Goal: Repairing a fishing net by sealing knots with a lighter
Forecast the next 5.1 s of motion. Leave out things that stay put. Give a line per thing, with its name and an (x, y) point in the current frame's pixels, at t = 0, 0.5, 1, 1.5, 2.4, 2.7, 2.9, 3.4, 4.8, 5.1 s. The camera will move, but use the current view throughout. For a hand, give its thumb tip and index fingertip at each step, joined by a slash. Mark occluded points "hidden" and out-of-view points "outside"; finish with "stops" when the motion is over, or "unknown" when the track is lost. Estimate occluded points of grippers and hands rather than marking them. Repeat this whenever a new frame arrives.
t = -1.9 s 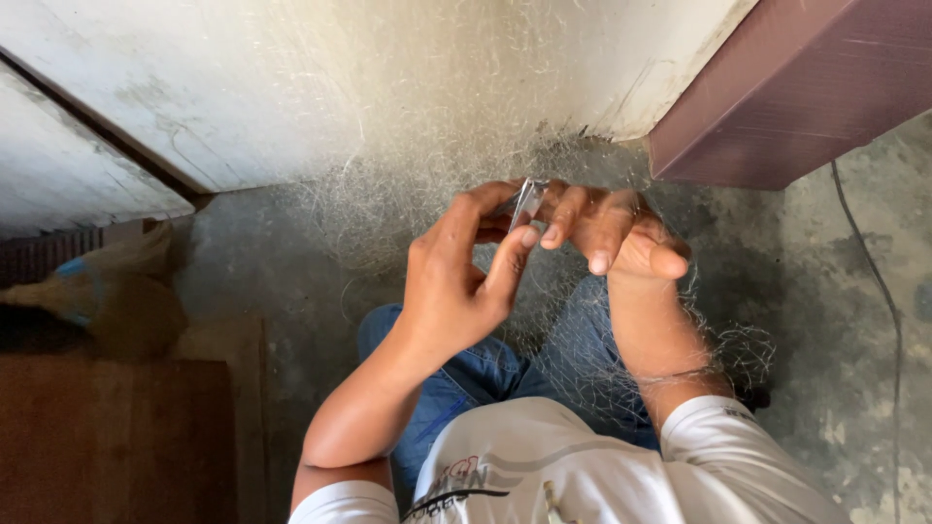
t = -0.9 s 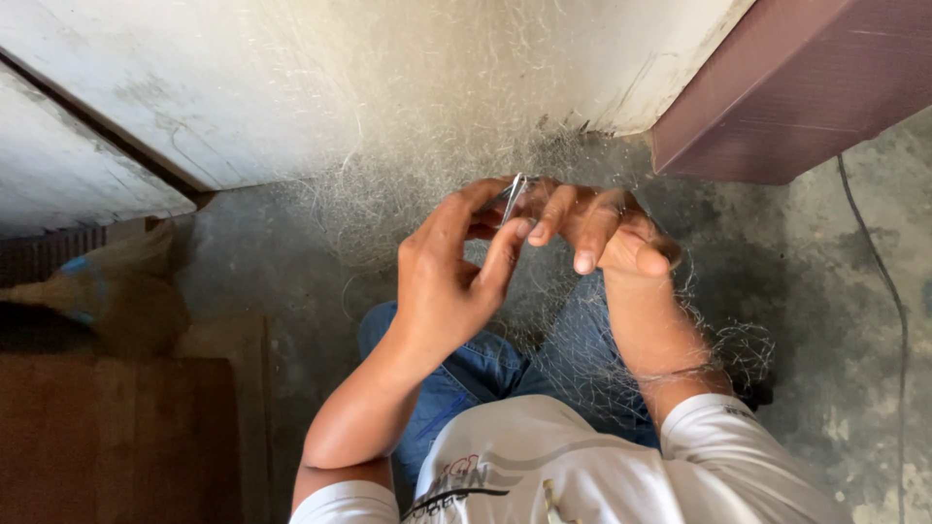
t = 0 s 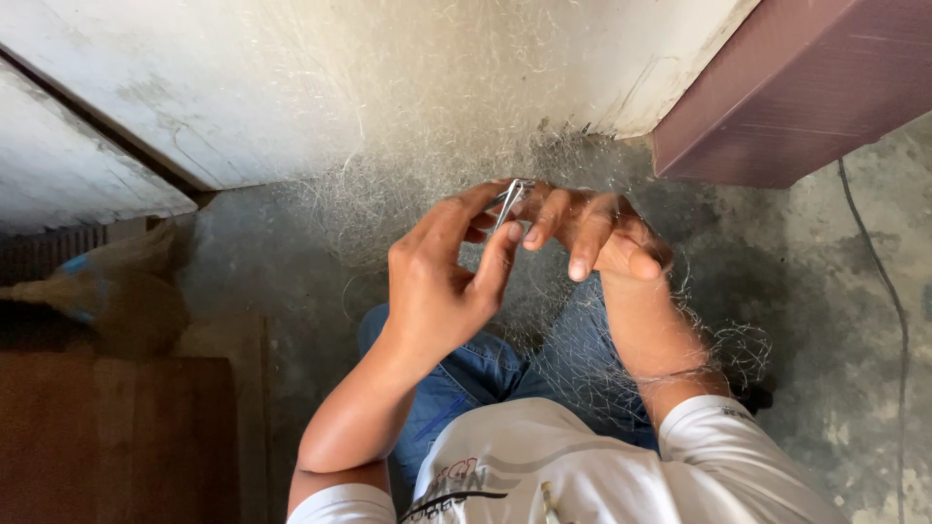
silver nail clipper: (508, 204) (510, 202) (506, 203) (507, 201) (503, 202) (492, 205) (471, 217) (520, 258) (547, 283) (509, 216)
left hand: (516, 224)/(504, 187) (520, 228)/(506, 188) (516, 223)/(501, 180) (515, 224)/(498, 184) (505, 220)/(490, 184) (491, 229)/(476, 191) (458, 244)/(463, 209) (486, 276)/(516, 258) (563, 306)/(552, 260) (518, 241)/(503, 202)
right hand: (669, 286)/(578, 281) (663, 277)/(579, 274) (674, 284)/(572, 278) (673, 282)/(571, 279) (661, 282)/(570, 280) (676, 264)/(576, 270) (701, 242)/(600, 265) (710, 248)/(616, 258) (667, 296)/(597, 259) (677, 295)/(589, 267)

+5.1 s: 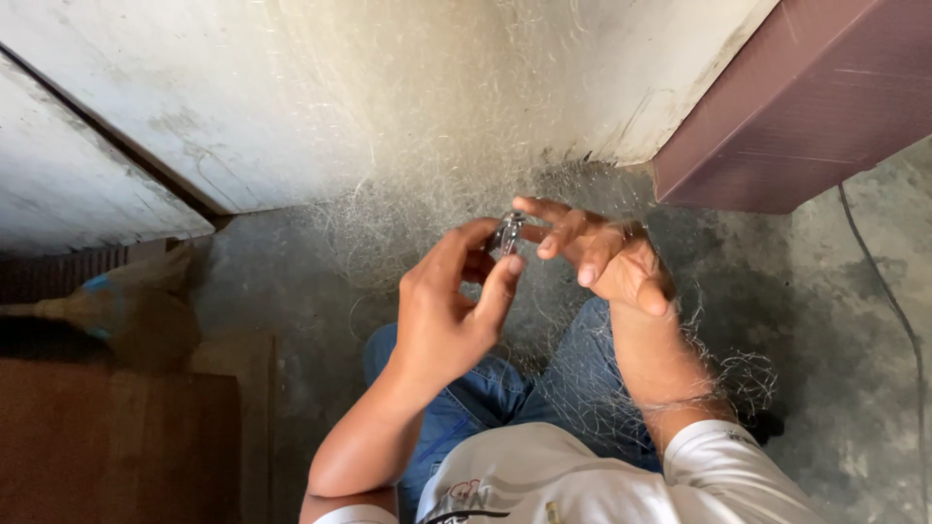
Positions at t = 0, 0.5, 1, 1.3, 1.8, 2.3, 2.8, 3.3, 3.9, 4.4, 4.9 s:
silver nail clipper: (507, 237) (515, 230) (526, 234) (526, 236) (527, 239) (527, 241) (529, 241) (500, 256) (507, 261) (484, 248) (443, 232)
left hand: (515, 261)/(501, 224) (521, 254)/(511, 221) (524, 261)/(521, 230) (523, 264)/(525, 236) (522, 265)/(527, 239) (520, 266)/(529, 245) (523, 266)/(531, 250) (504, 281)/(506, 255) (512, 280)/(501, 246) (483, 264)/(491, 256) (476, 243)/(492, 251)
right hand: (666, 311)/(582, 285) (654, 330)/(571, 295) (657, 328)/(582, 306) (652, 318)/(582, 309) (642, 303)/(582, 309) (630, 311)/(580, 308) (647, 300)/(582, 308) (728, 271)/(632, 290) (733, 258)/(638, 280) (717, 211)/(666, 246) (711, 209)/(648, 221)

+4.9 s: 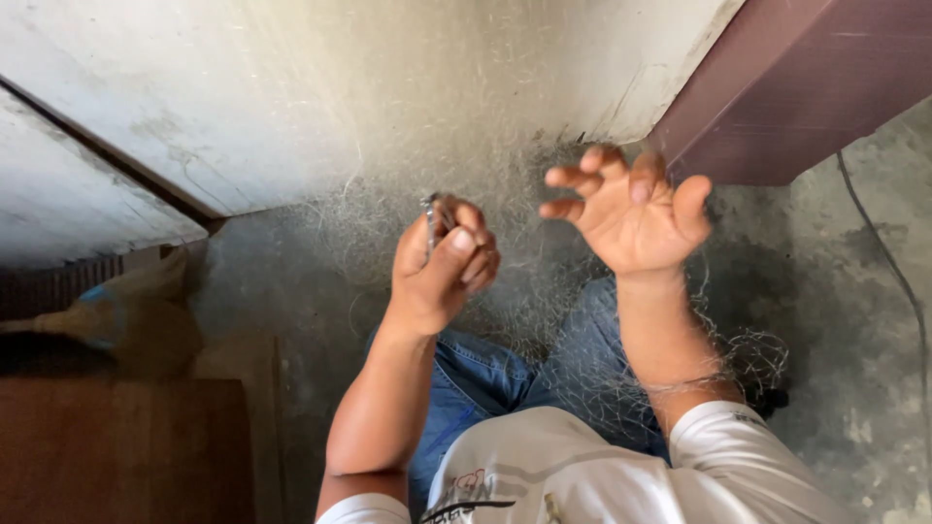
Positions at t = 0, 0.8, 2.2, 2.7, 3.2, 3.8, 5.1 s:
silver nail clipper: (433, 223) (422, 259) (400, 258) (374, 258) (356, 248) (238, 314) (405, 256)
left hand: (467, 233)/(484, 240) (451, 251)/(456, 258) (422, 264)/(401, 210) (391, 257)/(400, 232) (375, 258)/(412, 264) (232, 330)/(285, 301) (453, 224)/(475, 238)
right hand: (707, 185)/(643, 200) (734, 184)/(661, 217) (740, 204)/(641, 220) (723, 206)/(636, 219) (682, 217)/(617, 219) (708, 218)/(626, 207) (589, 174)/(571, 172)

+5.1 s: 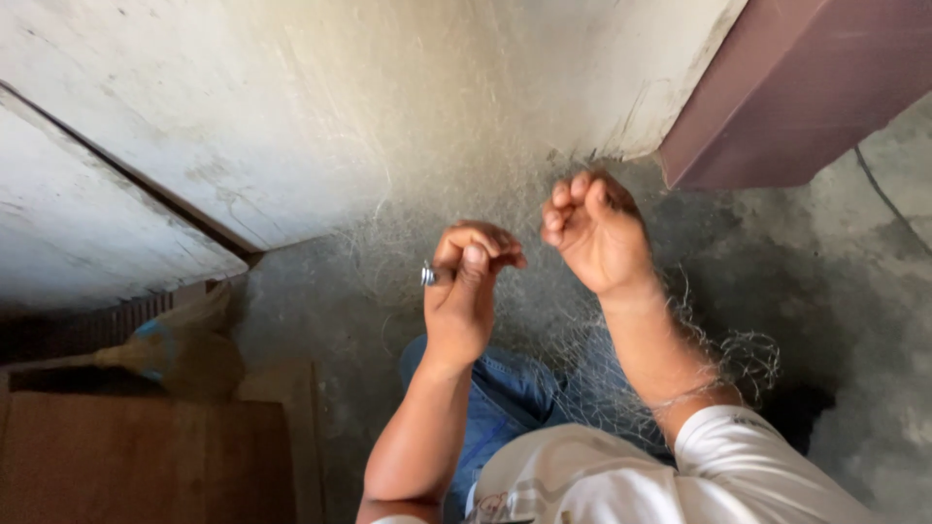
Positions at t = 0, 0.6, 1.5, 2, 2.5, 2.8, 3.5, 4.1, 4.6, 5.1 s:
silver nail clipper: (433, 275) (446, 272) (463, 316) (520, 295) (567, 282) (575, 276) (562, 238) (571, 232) (570, 233) (554, 244)
translucent nylon fishing net: (481, 189) (477, 198) (513, 196) (505, 202) (511, 196) (508, 195) (503, 193) (507, 191) (497, 194) (498, 194)
left hand: (474, 243)/(495, 254) (484, 240)/(509, 251) (500, 274)/(500, 248) (561, 292)/(559, 278) (591, 307)/(579, 270) (547, 296)/(585, 266) (568, 250)/(547, 217) (576, 253)/(552, 220) (570, 248)/(554, 221) (559, 247)/(547, 234)
right hand: (596, 190)/(579, 191) (573, 223)/(551, 195) (630, 229)/(628, 225) (613, 274)/(629, 226) (596, 271)/(637, 220) (596, 280)/(632, 224) (613, 294)/(636, 231) (620, 290)/(639, 238) (622, 288)/(633, 237) (635, 284)/(644, 229)

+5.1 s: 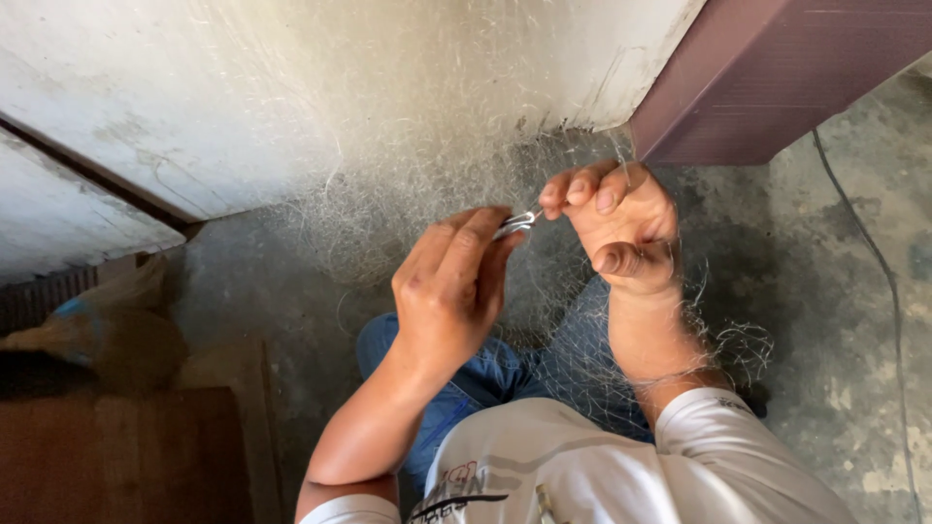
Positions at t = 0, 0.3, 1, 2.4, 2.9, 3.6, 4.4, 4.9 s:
silver nail clipper: (514, 224) (530, 218) (527, 214) (394, 247) (416, 266) (257, 288) (497, 293) (483, 294)
translucent nylon fishing net: (454, 164) (457, 165) (463, 157) (460, 156) (455, 162) (468, 156) (436, 176) (440, 173)
left hand: (519, 228)/(507, 213) (535, 226)/(513, 201) (531, 215)/(520, 192) (454, 241)/(448, 234) (467, 246)/(462, 247) (281, 298)/(276, 277) (505, 242)/(517, 246) (503, 243)/(511, 242)
right hand: (598, 266)/(609, 207) (602, 267)/(609, 210) (590, 265)/(592, 212) (756, 180)/(668, 160) (776, 153)/(659, 165) (755, 211)/(642, 185) (697, 267)/(612, 216) (623, 269)/(609, 215)

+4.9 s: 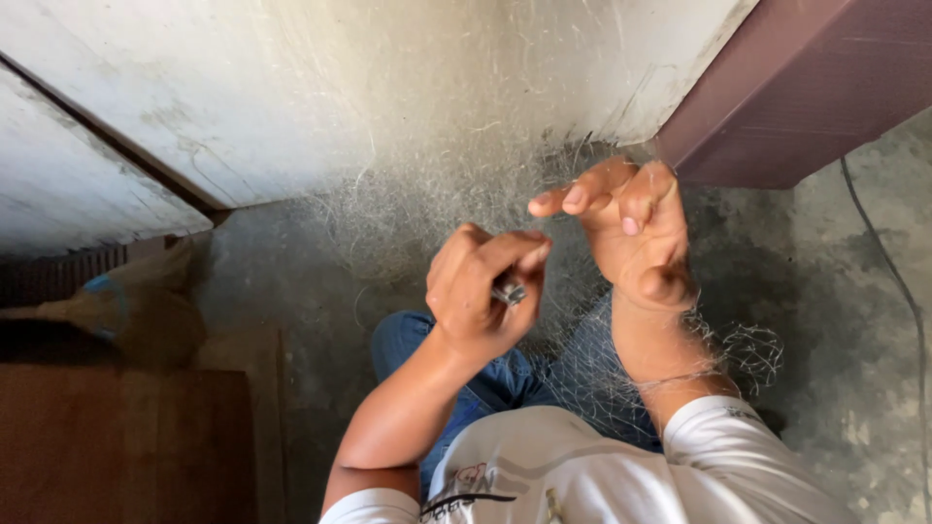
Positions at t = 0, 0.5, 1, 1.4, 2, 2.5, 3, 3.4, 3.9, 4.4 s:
silver nail clipper: (507, 293) (508, 292) (520, 293) (490, 272) (530, 261) (549, 241) (550, 241) (548, 229) (535, 275) (454, 224)
translucent nylon fishing net: (473, 175) (455, 172) (454, 176) (466, 173) (468, 168) (463, 165) (467, 165) (469, 163) (477, 166) (493, 165)
left hand: (529, 245)/(537, 244) (559, 256)/(550, 255) (565, 257)/(565, 259) (530, 265)/(510, 261) (545, 273)/(553, 235) (570, 261)/(574, 238) (571, 255)/(578, 241) (572, 249)/(574, 255) (551, 292)/(562, 277) (514, 218)/(511, 213)
right hand: (644, 278)/(634, 225) (552, 256)/(622, 243) (548, 227)/(607, 233) (585, 198)/(639, 210) (581, 220)/(637, 217) (561, 224)/(614, 228) (565, 226)/(612, 227) (562, 226)/(612, 227) (637, 196)/(677, 183) (659, 168)/(683, 164)

